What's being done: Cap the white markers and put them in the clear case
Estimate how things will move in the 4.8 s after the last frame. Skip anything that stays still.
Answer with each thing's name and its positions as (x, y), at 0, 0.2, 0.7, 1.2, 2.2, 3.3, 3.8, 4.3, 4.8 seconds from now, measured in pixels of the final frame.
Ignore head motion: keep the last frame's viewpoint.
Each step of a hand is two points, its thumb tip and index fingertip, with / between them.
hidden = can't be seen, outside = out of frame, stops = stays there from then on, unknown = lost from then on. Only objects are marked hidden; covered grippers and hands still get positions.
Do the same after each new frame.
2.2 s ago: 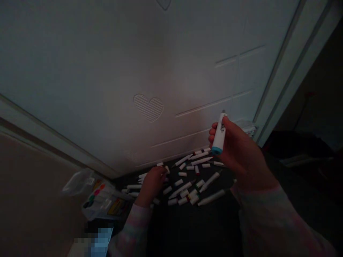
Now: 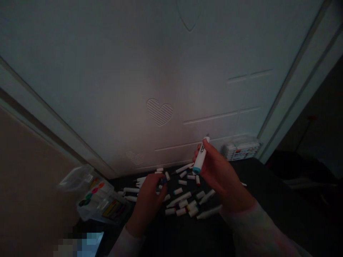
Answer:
white marker with teal end: (201, 156) (193, 159) (180, 164) (183, 164) (183, 173) (184, 177) (188, 177) stops
left hand: (164, 184)/(166, 178) (159, 185)/(162, 180) (162, 186)/(166, 184) (170, 189)/(174, 189) (173, 192)/(175, 193) (172, 191)/(174, 193) (173, 189)/(175, 192) (171, 188)/(172, 186) (172, 201)/(173, 202)
right hand: (202, 141)/(201, 147) (195, 145)/(194, 151) (178, 154)/(181, 159) (179, 156)/(182, 159) (182, 179)/(183, 178) (185, 186)/(183, 180) stops

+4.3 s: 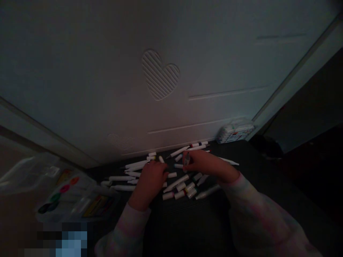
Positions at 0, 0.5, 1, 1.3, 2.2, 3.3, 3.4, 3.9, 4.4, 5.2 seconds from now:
white cap with red end: (180, 195) (180, 195) hidden hidden (162, 203) hidden hidden (180, 202) stops
left hand: (166, 173)/(167, 171) (170, 187)/(171, 187) (179, 204)/(183, 199) (175, 213)/(181, 204) (165, 208)/(162, 202) (176, 212)/(185, 203) (177, 212)/(186, 203) (162, 209)/(168, 198) (143, 208)/(145, 199) (146, 204)/(146, 193)
right hand: (185, 170)/(184, 165) (184, 169)/(183, 164) (184, 169)/(182, 163) (184, 169)/(182, 162) (185, 147)/(188, 159) (179, 167)/(183, 166) (179, 168)/(181, 167) (179, 168)/(186, 169) stops

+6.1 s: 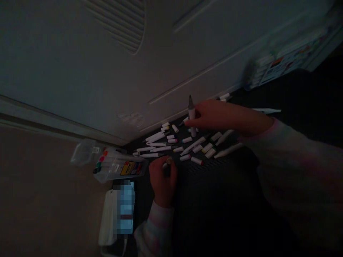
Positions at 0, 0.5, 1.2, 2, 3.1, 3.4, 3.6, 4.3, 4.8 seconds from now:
white marker with teal end: (192, 118) (185, 124) (191, 112) (197, 110) (198, 111) (201, 105) (205, 99) (192, 96) (144, 111)
left hand: (171, 163)/(168, 159) (171, 166)/(168, 166) (168, 162)/(168, 159) (170, 161)/(172, 153) (173, 152)/(175, 146) (183, 135)/(185, 131) (191, 132)/(193, 129) (192, 121)/(193, 116) (152, 119)/(154, 119)
right hand: (186, 124)/(195, 126) (172, 102)/(181, 120) (179, 90)/(195, 109) (188, 113)/(196, 117) (191, 113)/(195, 115) (192, 105)/(196, 109) (196, 98)/(199, 104) (179, 104)/(186, 110) (189, 126)/(192, 128)

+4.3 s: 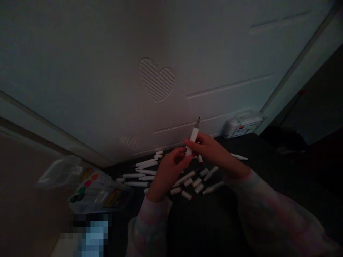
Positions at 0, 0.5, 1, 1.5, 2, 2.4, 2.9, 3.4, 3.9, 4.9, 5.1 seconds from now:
white marker with teal end: (192, 138) (154, 142) (151, 151) (154, 155) (157, 165) (157, 167) (158, 162) (155, 160) (161, 167) (168, 169) (169, 168)
white cap with teal end: (184, 163) (184, 163) (184, 163) (184, 165) (183, 155) (192, 146) (189, 150) (187, 151) (188, 150) (190, 146) (193, 144)
left hand: (191, 157)/(191, 152) (161, 151)/(160, 150) (155, 151)/(153, 150) (158, 159)/(157, 152) (156, 161)/(161, 159) (158, 163)/(159, 157) (162, 166)/(166, 166) (164, 160)/(164, 166) (154, 151)/(164, 149) (159, 152)/(163, 150) (169, 156)/(174, 151)
right hand: (183, 142)/(186, 147) (183, 159)/(185, 161) (185, 163)/(187, 164) (187, 164)/(186, 163) (185, 159)/(179, 153) (191, 144)/(188, 141) (192, 152)/(190, 140) (189, 158)/(183, 148) (188, 156)/(186, 147) (189, 152)/(192, 143) (193, 148)/(195, 139)

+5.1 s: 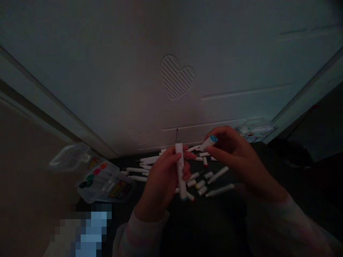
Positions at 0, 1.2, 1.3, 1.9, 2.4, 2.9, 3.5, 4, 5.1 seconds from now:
white marker with teal end: (181, 166) (163, 162) (161, 161) (171, 163) (179, 154) (179, 156) (180, 156) (187, 152) (207, 151)
white cap with teal end: (208, 143) (163, 141) (159, 140) (93, 141) (123, 142) (130, 144) (135, 143) (150, 148) (172, 165)
left hand: (181, 153)/(186, 150) (166, 144)/(168, 148) (162, 142)/(166, 147) (91, 146)/(99, 146) (121, 143)/(123, 143) (129, 144)/(129, 143) (132, 144)/(130, 143) (151, 150)/(147, 144) (184, 171)/(188, 153)
right hand: (206, 149)/(209, 139) (185, 167)/(181, 160) (177, 180)/(174, 175) (183, 176)/(184, 180) (189, 169)/(186, 171) (192, 169)/(188, 173) (192, 167)/(189, 172) (204, 155)/(200, 150) (202, 157)/(198, 147)

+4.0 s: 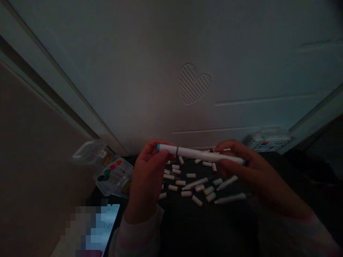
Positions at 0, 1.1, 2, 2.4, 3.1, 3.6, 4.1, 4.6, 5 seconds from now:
white marker with teal end: (203, 155) (222, 156) (215, 162) (174, 146) (174, 147) (177, 153) (178, 158) (198, 161) (197, 172)
white cap with teal end: (167, 148) (186, 166) (191, 171) (183, 162) (194, 156) (207, 156) (215, 157) (222, 155) (216, 170)
left hand: (168, 150)/(164, 144) (198, 173)/(204, 156) (208, 174)/(211, 168) (174, 147)/(183, 148) (178, 146)/(179, 145) (191, 154)/(186, 152) (155, 144)/(184, 146) (184, 164)/(183, 157) (203, 175)/(208, 174)
right hand: (219, 159)/(214, 154) (217, 161)/(213, 151) (208, 170)/(203, 166) (198, 168)/(194, 163) (200, 164)/(196, 161) (207, 161)/(204, 157) (210, 163)/(207, 158) (219, 159)/(215, 152) (217, 176)/(206, 163)

